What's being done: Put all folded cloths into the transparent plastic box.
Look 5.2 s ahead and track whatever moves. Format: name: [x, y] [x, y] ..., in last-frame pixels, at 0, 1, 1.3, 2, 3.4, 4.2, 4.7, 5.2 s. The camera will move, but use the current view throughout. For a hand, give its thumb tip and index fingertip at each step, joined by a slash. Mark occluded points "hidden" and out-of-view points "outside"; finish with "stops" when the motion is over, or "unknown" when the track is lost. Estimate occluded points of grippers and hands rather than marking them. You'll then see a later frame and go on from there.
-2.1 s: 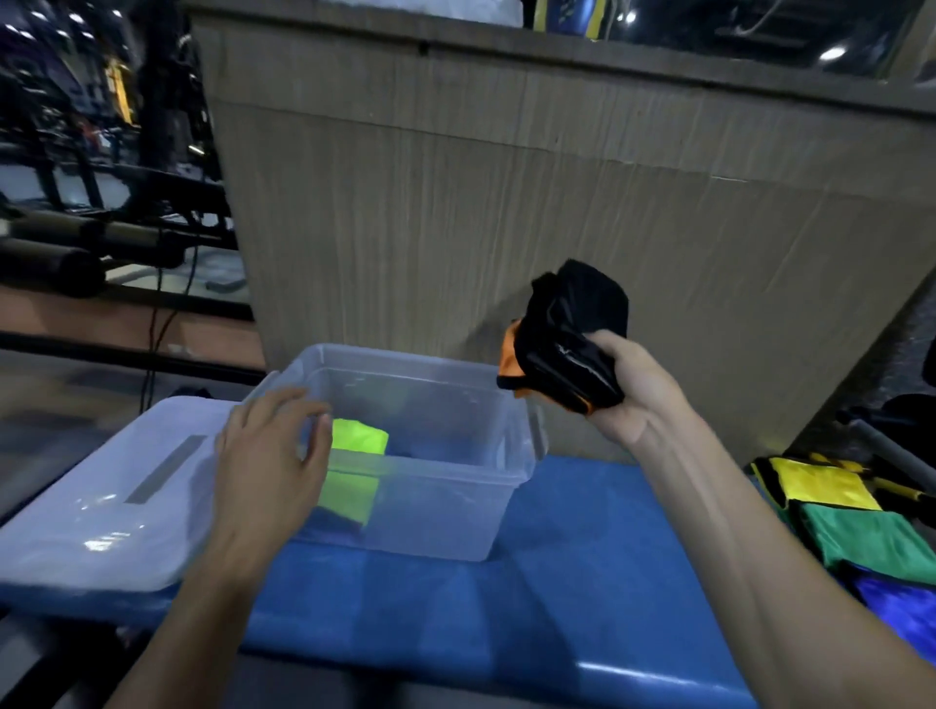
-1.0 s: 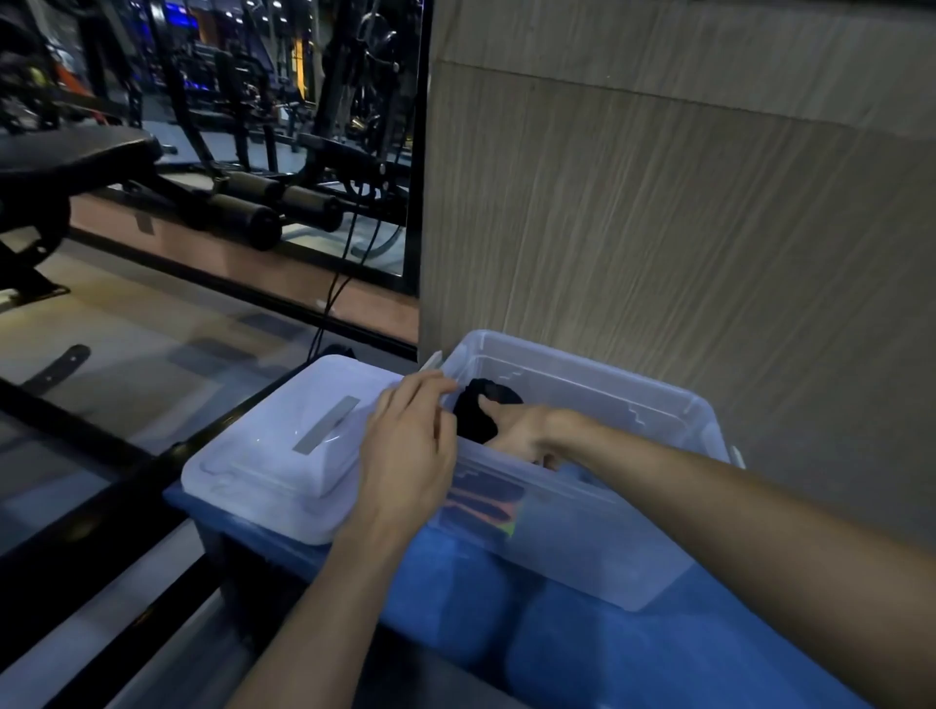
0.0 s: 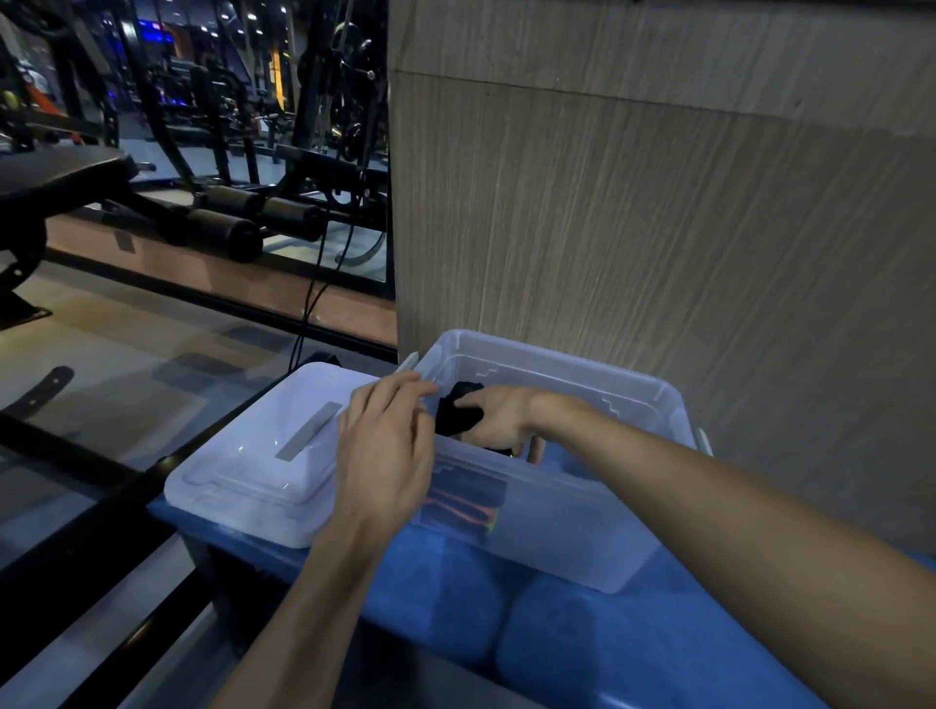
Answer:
black and orange folded cloths: [458, 411] [462, 509] stops
blue folded cloths: outside outside outside outside [463, 394] [464, 404] [458, 392] [452, 397]
left hand: [413, 407]/[434, 389] [746, 506]/[757, 479] outside outside [387, 413]/[402, 380] [391, 413]/[410, 380] [405, 409]/[423, 382] [407, 410]/[428, 385]
right hand: [455, 447]/[460, 398] [869, 516]/[863, 489] outside outside [433, 422]/[473, 355] [416, 407]/[476, 374] [426, 417]/[464, 359] [417, 426]/[459, 372]

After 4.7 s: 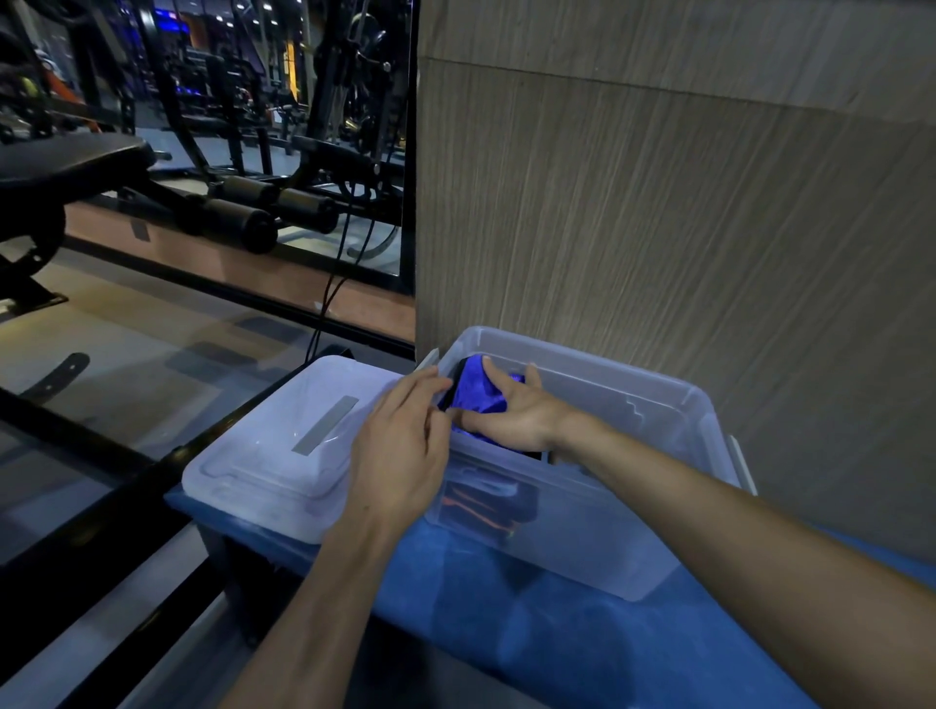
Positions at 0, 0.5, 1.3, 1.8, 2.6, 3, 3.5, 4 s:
blue folded cloths: [478, 390] [472, 395] [496, 402] stops
green and pink folded cloths: outside outside outside outside outside outside [789, 399] [592, 403]
left hand: [431, 407]/[447, 380] [433, 408]/[452, 383] [451, 402]/[466, 382] [834, 510]/[830, 469] outside outside [551, 429]/[551, 426] [512, 421]/[490, 451]
right hand: [450, 415]/[487, 356] [439, 425]/[481, 369] [474, 409]/[513, 351] [872, 492]/[873, 473] outside outside [795, 410]/[829, 381] [599, 399]/[588, 389]

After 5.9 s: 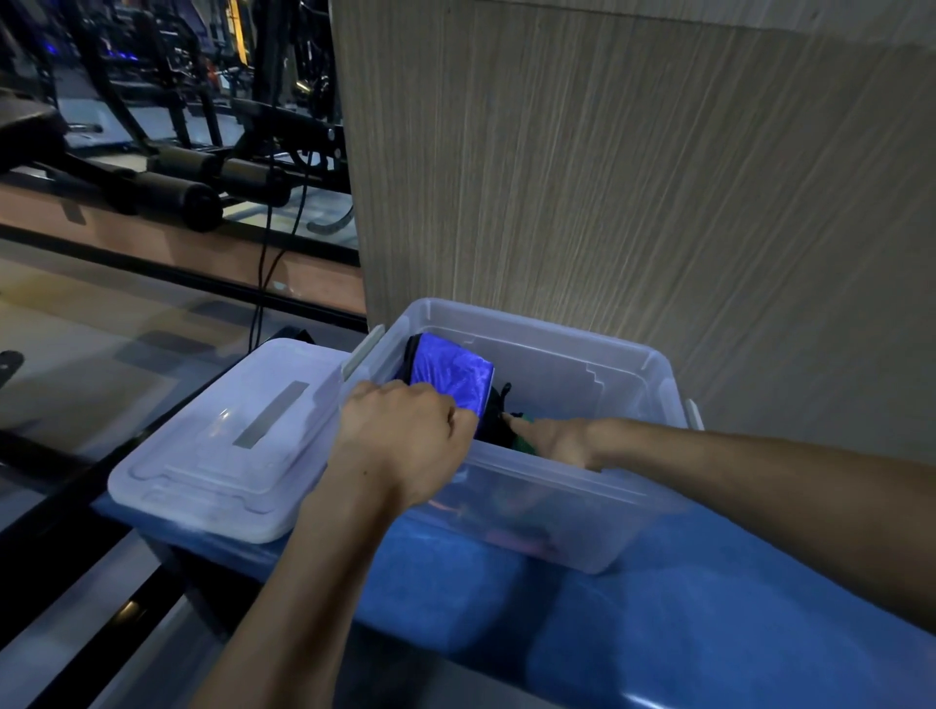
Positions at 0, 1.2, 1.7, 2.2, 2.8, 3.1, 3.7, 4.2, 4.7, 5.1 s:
green and pink folded cloths: [515, 436] [523, 442] [516, 432] [532, 433] [520, 533] stops
yellow and light blue folded cloths: outside outside outside outside outside outside outside [827, 383] [542, 400] [536, 412]
left hand: [453, 398]/[434, 430] [456, 397]/[427, 430] [450, 395]/[424, 432] [458, 400]/[430, 434] [901, 588]/[880, 565] [881, 580]/[862, 566] [857, 589]/[844, 567] [563, 415]/[552, 408] [484, 397]/[465, 426] [485, 400]/[465, 425]
right hand: [513, 487]/[505, 409] [525, 464]/[510, 426] [518, 467]/[530, 448] [541, 466]/[531, 412] outside outside outside [880, 418]/[865, 399] [545, 422]/[529, 424] [492, 444]/[527, 409]

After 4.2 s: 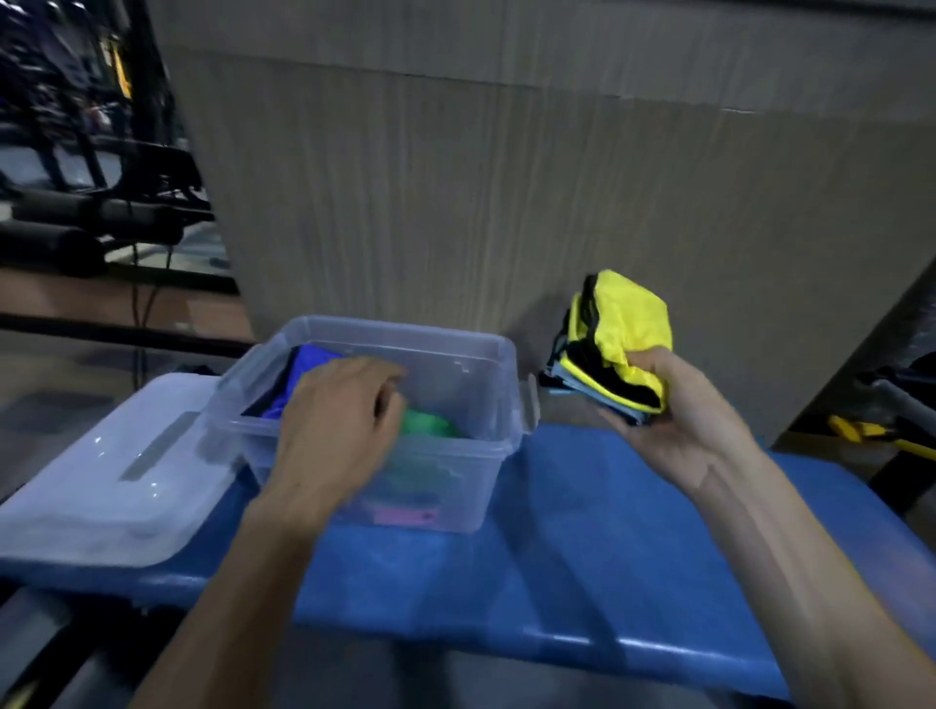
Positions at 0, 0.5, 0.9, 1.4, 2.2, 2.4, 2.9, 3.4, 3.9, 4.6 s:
yellow and light blue folded cloths: [614, 344] [380, 383] [375, 393] [353, 389] [521, 580] stops
white plastic box lid: [120, 468] [120, 468] [120, 468] [120, 468] [120, 468] [121, 472] [129, 469] [187, 448] [154, 438] [386, 351]
left hand: [391, 392]/[396, 390] [345, 392]/[336, 420] [346, 394]/[337, 420] [342, 390]/[333, 417] [209, 541]/[178, 507] [184, 599]/[170, 542] [143, 556]/[126, 527] [95, 519]/[94, 493] outside [284, 486]/[302, 401]
right hand: [618, 360]/[612, 349] [406, 407]/[396, 411] [362, 433]/[406, 402] [359, 426]/[393, 391] [361, 435]/[375, 438] [375, 444]/[383, 445] [465, 474]/[472, 480] [470, 478]/[463, 473] [469, 482]/[460, 470] [592, 292]/[543, 321]

